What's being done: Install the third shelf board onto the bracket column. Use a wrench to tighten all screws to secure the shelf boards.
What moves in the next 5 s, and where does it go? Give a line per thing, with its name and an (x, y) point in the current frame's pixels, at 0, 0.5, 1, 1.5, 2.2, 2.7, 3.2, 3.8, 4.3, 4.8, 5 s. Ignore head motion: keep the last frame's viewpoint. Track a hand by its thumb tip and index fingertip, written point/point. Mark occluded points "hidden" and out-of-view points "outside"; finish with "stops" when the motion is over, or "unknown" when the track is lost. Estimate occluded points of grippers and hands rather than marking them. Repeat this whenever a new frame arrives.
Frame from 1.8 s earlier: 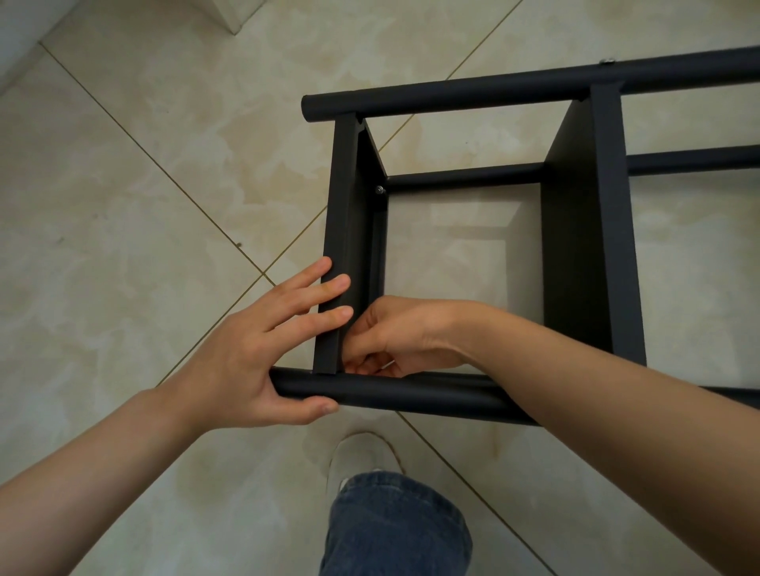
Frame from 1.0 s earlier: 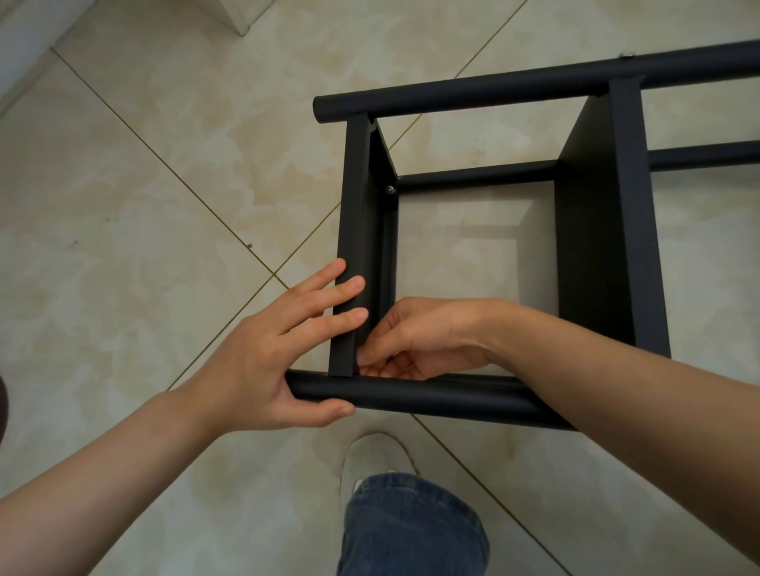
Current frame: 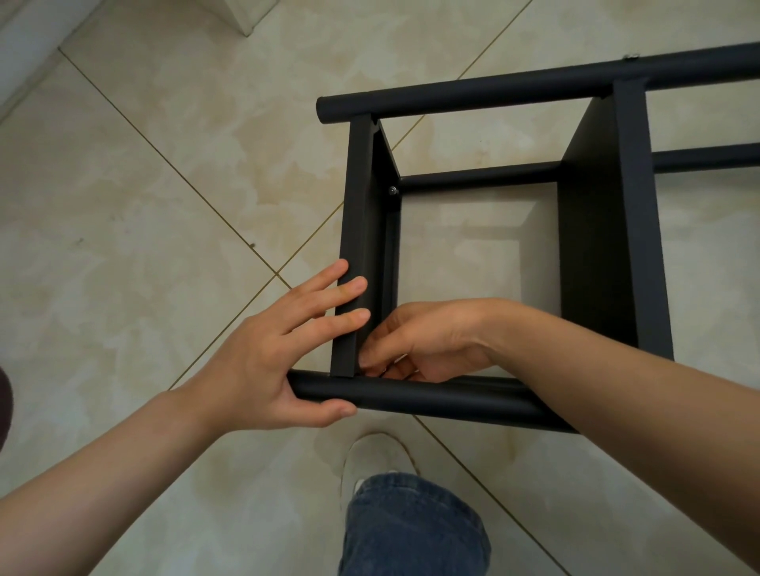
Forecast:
black three-tier shelf rack: (606, 240) (604, 241) (606, 242) (603, 243) (609, 259) (641, 253) outside hidden hidden hidden hidden
left hand: (363, 391)/(367, 305) (363, 392)/(364, 308) (364, 389)/(366, 308) (358, 395)/(368, 303) (351, 388)/(352, 347) (352, 374)/(357, 318) (317, 346)/(347, 224) unknown
right hand: (355, 369)/(352, 380) (351, 367)/(352, 382) (354, 367)/(347, 376) (351, 366)/(350, 377) (400, 388)/(383, 374) (460, 396)/(440, 371) (552, 373)/(522, 343) unknown

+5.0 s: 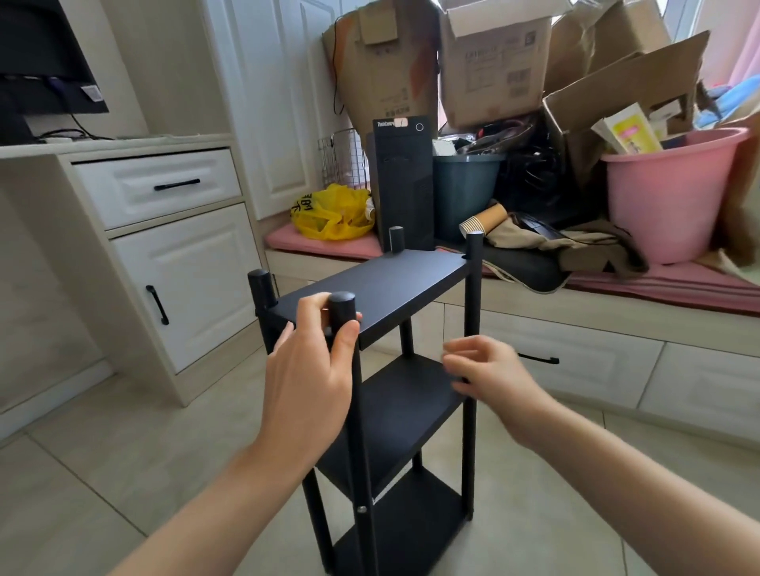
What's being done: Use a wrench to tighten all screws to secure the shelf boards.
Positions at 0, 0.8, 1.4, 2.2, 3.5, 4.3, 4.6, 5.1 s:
black three-tier shelf rack: (389, 416) (376, 419) (390, 427) (411, 447) (412, 436) (443, 463) (456, 451) (476, 448)
left hand: (355, 318)/(349, 300) (286, 336)/(295, 319) (260, 308)/(264, 291) (336, 327)/(325, 351) (462, 342)/(476, 364) (469, 348)/(492, 365) (468, 347)/(494, 365) (463, 346)/(482, 369)
right hand: (444, 360)/(442, 350) (472, 345)/(485, 330) (481, 383)/(485, 369) (450, 448)/(457, 431) (473, 444)/(476, 421) outside outside outside

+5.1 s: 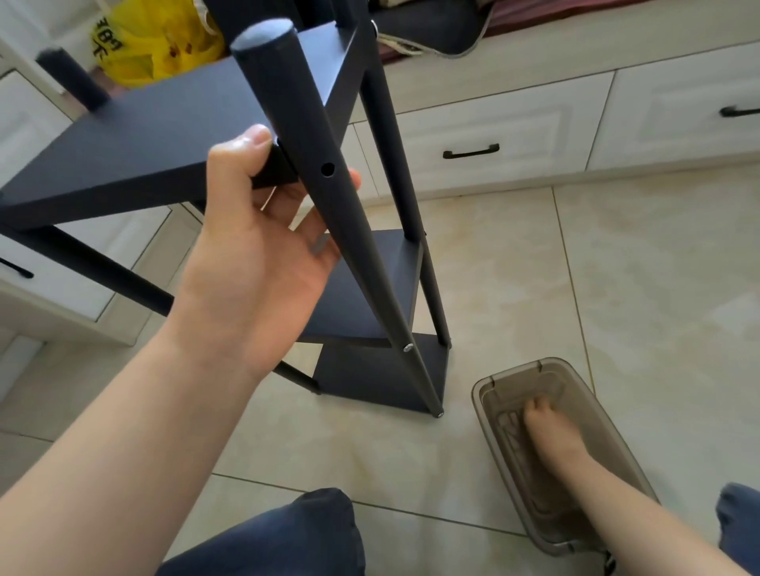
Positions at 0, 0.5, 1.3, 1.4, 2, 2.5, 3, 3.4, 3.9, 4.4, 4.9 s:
black three-tier shelf rack: (344, 291) (320, 300) (260, 319) (257, 319) (256, 305) (255, 305) (260, 304) (260, 305) stops
silver bolt: hidden hidden (418, 312) (387, 276) (335, 180) (328, 173) (324, 170) (326, 167) (325, 170) stops
left hand: (273, 136)/(305, 164) (279, 140)/(315, 159) (274, 140)/(319, 147) (268, 140)/(321, 149) (272, 146)/(332, 151) (264, 144)/(331, 147) (283, 147)/(333, 150) (284, 149)/(334, 151) (283, 148)/(337, 152) (282, 142)/(332, 146) (282, 139)/(336, 147)
right hand: (546, 417)/(533, 401) (521, 405)/(518, 409) (435, 315)/(428, 306) (408, 287)/(402, 276) (348, 224)/(349, 190) (321, 203)/(341, 185) (317, 199)/(333, 184) (318, 195)/(328, 180) (303, 185)/(326, 182) (299, 185)/(341, 171) (326, 174)/(327, 174)

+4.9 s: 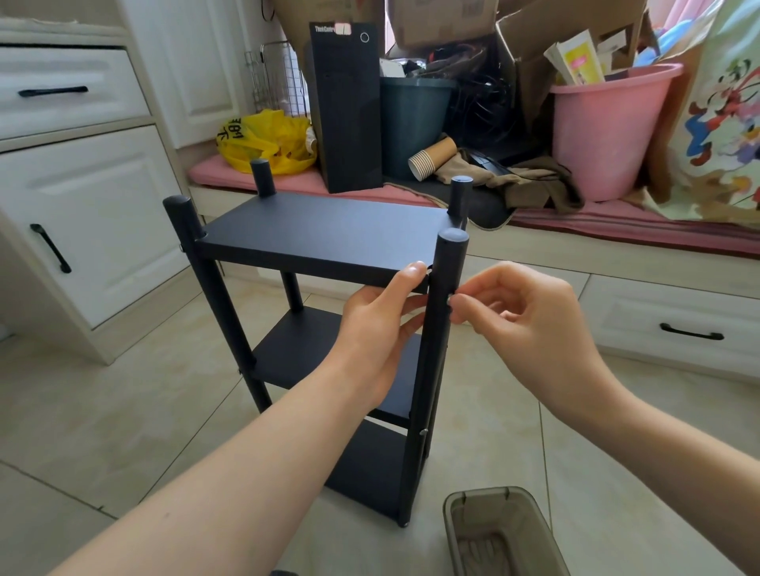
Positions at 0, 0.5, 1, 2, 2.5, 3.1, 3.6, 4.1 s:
black three-tier shelf rack: (349, 362) (348, 363) (346, 364) (347, 364) (350, 359) (355, 359) (359, 360) (378, 373)
left hand: (415, 268)/(436, 279) (416, 269)/(431, 279) (417, 273)/(433, 282) (415, 269)/(434, 279) (438, 295)/(411, 260) (458, 290)/(442, 256) (456, 290)/(438, 252) (456, 286)/(433, 253)
right hand: (449, 299)/(455, 301) (449, 301)/(453, 302) (453, 299)/(456, 305) (451, 293)/(460, 248) (450, 295)/(445, 250) (460, 244)/(436, 264) (439, 251)/(440, 261) (475, 383)/(476, 393)

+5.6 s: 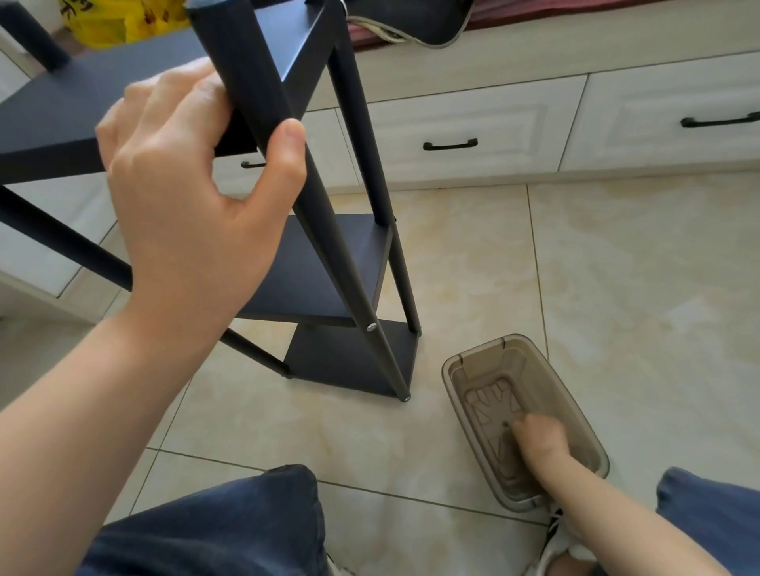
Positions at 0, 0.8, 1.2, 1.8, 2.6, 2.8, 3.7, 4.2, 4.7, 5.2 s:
black three-tier shelf rack: (309, 267) (300, 255) (258, 277) (215, 279) (213, 211) (160, 211) (194, 294) (211, 333) (211, 334) (226, 328)
small silver nut: hidden hidden (452, 267) hidden hidden hidden hidden (152, 367) hidden hidden
translucent gray plastic box: (522, 422) (551, 371) (546, 386) (546, 386) hidden hidden hidden hidden hidden hidden
left hand: (276, 110)/(263, 101) (278, 109)/(263, 93) (289, 113)/(270, 90) (302, 99)/(280, 89) outside/(234, 14) outside (79, 329)/(67, 309) (143, 418)/(130, 390) (141, 432)/(131, 398) (151, 414)/(138, 418)
right hand: (531, 425)/(523, 429) (516, 365)/(511, 362) (453, 267)/(452, 262) (366, 142)/(354, 161) (299, 63)/(296, 88) (211, 31)/(205, 45) (125, 281)/(133, 276) (147, 371)/(163, 362) (153, 360)/(166, 370) (129, 316)/(151, 322)

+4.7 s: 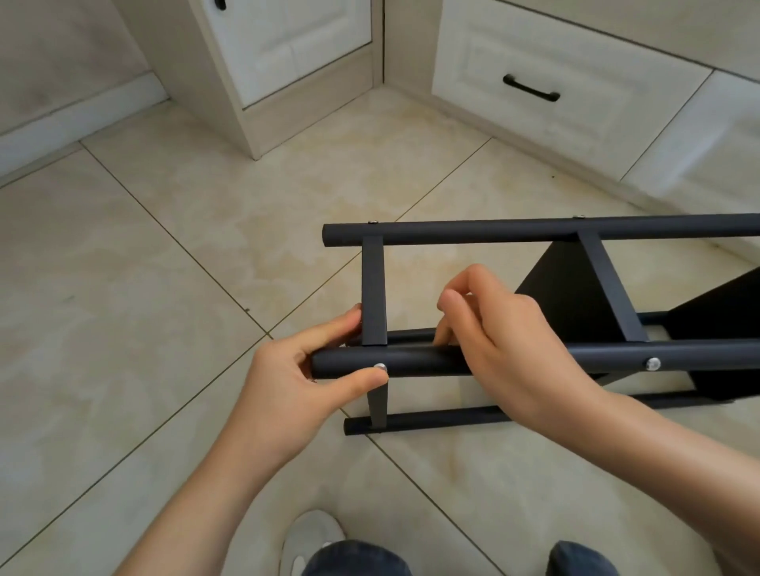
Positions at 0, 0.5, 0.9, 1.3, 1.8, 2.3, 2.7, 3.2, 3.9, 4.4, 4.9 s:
silver bolt: (380, 367) (381, 357) (381, 359) (381, 365) (373, 392) (371, 396) (384, 404) (388, 408) (389, 403) (390, 395) (385, 393)
small silver nut: hidden hidden hidden hidden hidden hidden hidden hidden (394, 189) (368, 213) (370, 218)
left hand: (383, 381)/(367, 312) (399, 361)/(351, 337) (396, 372)/(350, 344) (399, 379)/(344, 352) (395, 408)/(349, 374) (392, 396)/(349, 379) (404, 407)/(357, 385) (418, 402)/(361, 398) (414, 419)/(360, 398) (409, 388)/(355, 376) (403, 389)/(358, 372)
right hand: (447, 291)/(442, 311) (417, 200)/(418, 220) (367, 174)/(380, 206) (370, 181)/(376, 217) (360, 197)/(372, 232) (361, 196)/(375, 233) (360, 203)/(380, 233) (360, 203)/(381, 222) (399, 168)/(394, 205) (369, 186)/(376, 226) (370, 191)/(380, 230)

